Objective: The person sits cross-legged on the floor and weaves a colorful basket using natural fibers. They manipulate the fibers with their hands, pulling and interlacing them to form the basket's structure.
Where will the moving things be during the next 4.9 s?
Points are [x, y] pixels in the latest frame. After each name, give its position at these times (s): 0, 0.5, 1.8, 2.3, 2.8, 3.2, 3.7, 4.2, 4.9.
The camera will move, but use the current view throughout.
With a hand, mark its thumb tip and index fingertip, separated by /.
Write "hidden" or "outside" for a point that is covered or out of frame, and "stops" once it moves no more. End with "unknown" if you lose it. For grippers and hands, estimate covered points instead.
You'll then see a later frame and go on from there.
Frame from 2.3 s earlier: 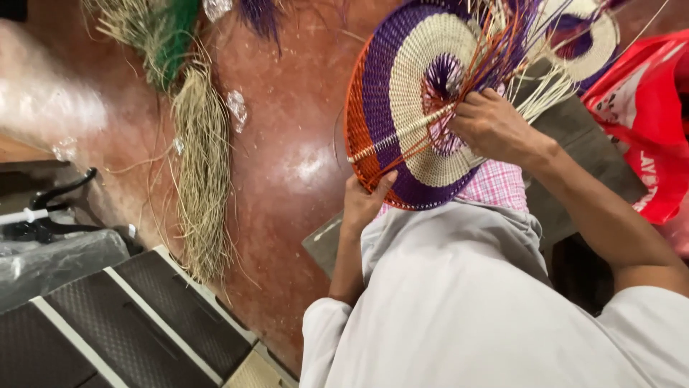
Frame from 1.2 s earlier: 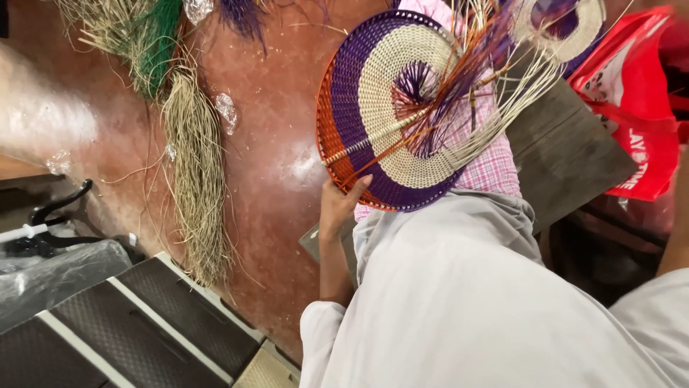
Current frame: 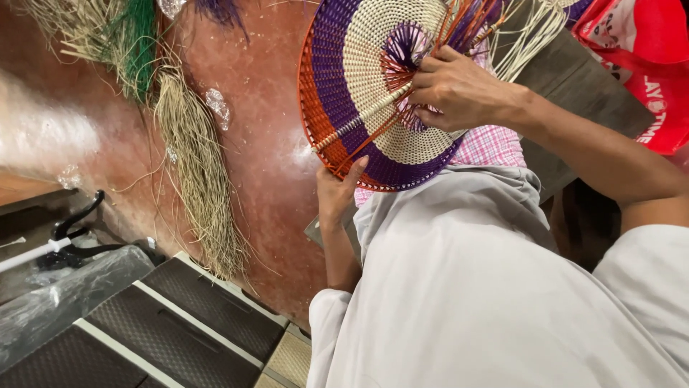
purple, cream and orange woven fan-shaped piece: [394, 84] [394, 85] [395, 85] [397, 87] [392, 93] [397, 85] [400, 97] [393, 112] [384, 96]
left hand: [364, 159]/[361, 157] [366, 158]/[361, 163] [365, 163]/[364, 160] [368, 168]/[359, 167] [370, 165]/[363, 163] [358, 165]/[334, 138] [386, 180]/[374, 189] [381, 201]/[373, 198] [377, 173]/[367, 185]
right hand: [413, 114]/[415, 101] [443, 104]/[442, 108] [449, 38]/[456, 58] unknown

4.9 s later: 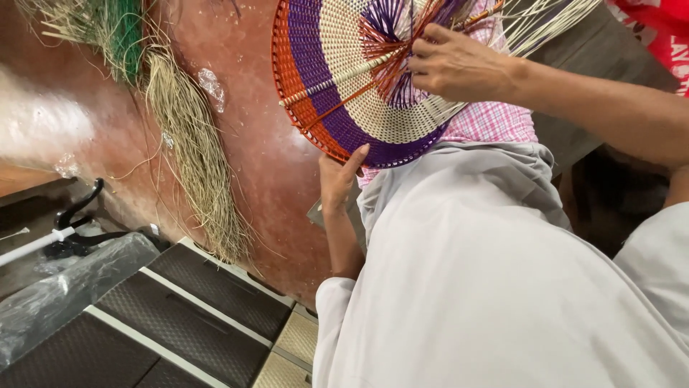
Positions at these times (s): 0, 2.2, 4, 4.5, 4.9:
purple, cream and orange woven fan-shaped piece: [371, 60] outside hidden outside outside
left hand: [366, 146]/[357, 159] [479, 32]/[456, 28] outside outside outside
right hand: [426, 80]/[421, 76] outside unknown

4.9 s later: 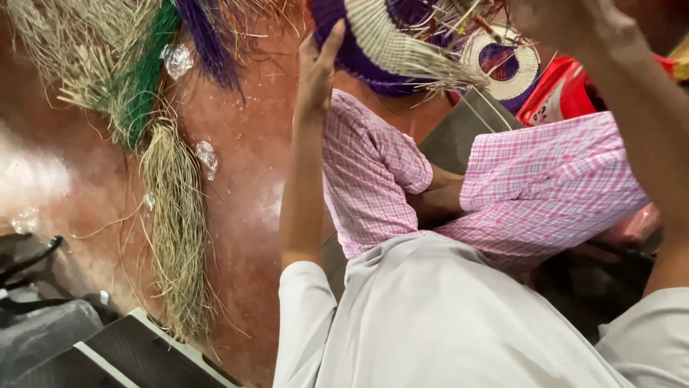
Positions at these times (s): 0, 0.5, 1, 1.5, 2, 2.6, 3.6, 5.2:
purple, cream and orange woven fan-shaped piece: [388, 38] [388, 72] [392, 77] [379, 84] [384, 89] [400, 82] [373, 31] [374, 100]
left hand: [345, 29]/[356, 28] [354, 107]/[360, 107] [361, 130]/[362, 130] [357, 142]/[355, 135] [367, 145]/[366, 145] [341, 111]/[343, 106] [378, 111]/[363, 93] [356, 152]/[356, 158]

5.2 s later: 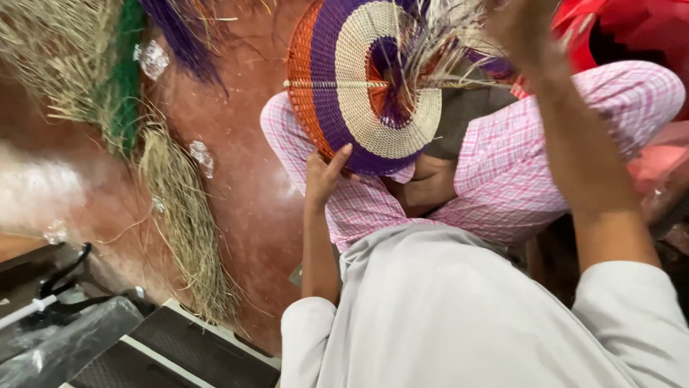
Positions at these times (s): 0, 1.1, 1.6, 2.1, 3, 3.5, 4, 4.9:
purple, cream and orange woven fan-shaped piece: [366, 84] [370, 85] [364, 87] [368, 91] [367, 82] [368, 78] [364, 82] [374, 68]
left hand: [352, 147]/[353, 152] [357, 154]/[342, 151] [357, 146]/[349, 151] [356, 149]/[350, 143] [353, 146]/[345, 150] [353, 147]/[349, 142] [347, 142]/[337, 143] [356, 137]/[344, 112]

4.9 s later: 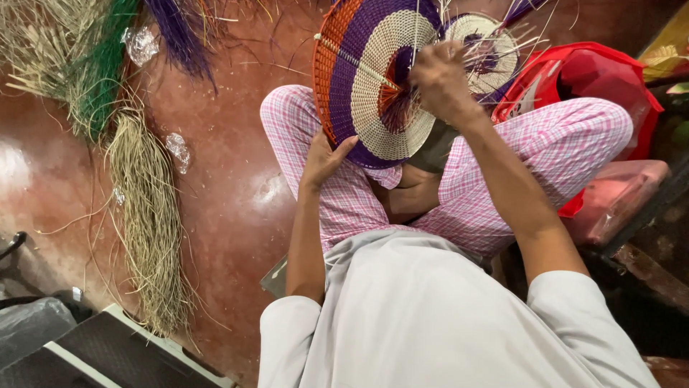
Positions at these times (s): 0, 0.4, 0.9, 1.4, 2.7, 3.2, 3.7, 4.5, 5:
purple, cream and orange woven fan-shaped piece: [379, 78] [374, 92] [370, 92] [373, 87] [382, 56] [411, 91] [421, 98] stops
left hand: [357, 137]/[346, 115] [358, 142]/[349, 123] [360, 142]/[350, 124] [361, 140]/[338, 118] [314, 103]/[310, 95] [378, 158]/[358, 148] [432, 134]/[432, 122] [431, 82]/[425, 80] [437, 91]/[427, 80]

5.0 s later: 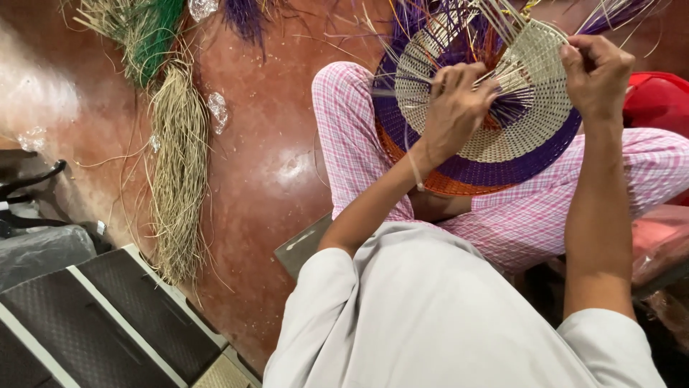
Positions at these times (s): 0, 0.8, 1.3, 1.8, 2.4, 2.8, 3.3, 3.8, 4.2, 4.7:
left hand: [494, 95]/[487, 82] [449, 110]/[444, 112] [502, 119]/[506, 101] [502, 94]/[496, 101] [489, 96]/[485, 91] [452, 107]/[448, 101] [479, 110]/[480, 90] [506, 95]/[499, 99] [475, 102]/[474, 98] [427, 82]/[422, 73]
right hand: [566, 44]/[567, 42] [556, 51]/[559, 49] [564, 45]/[565, 42] [559, 49]/[562, 46] [554, 52]/[558, 48] [550, 55]/[558, 52] [558, 51]/[564, 45] [557, 51]/[561, 49] [555, 54]/[559, 52] [558, 52]/[564, 48]

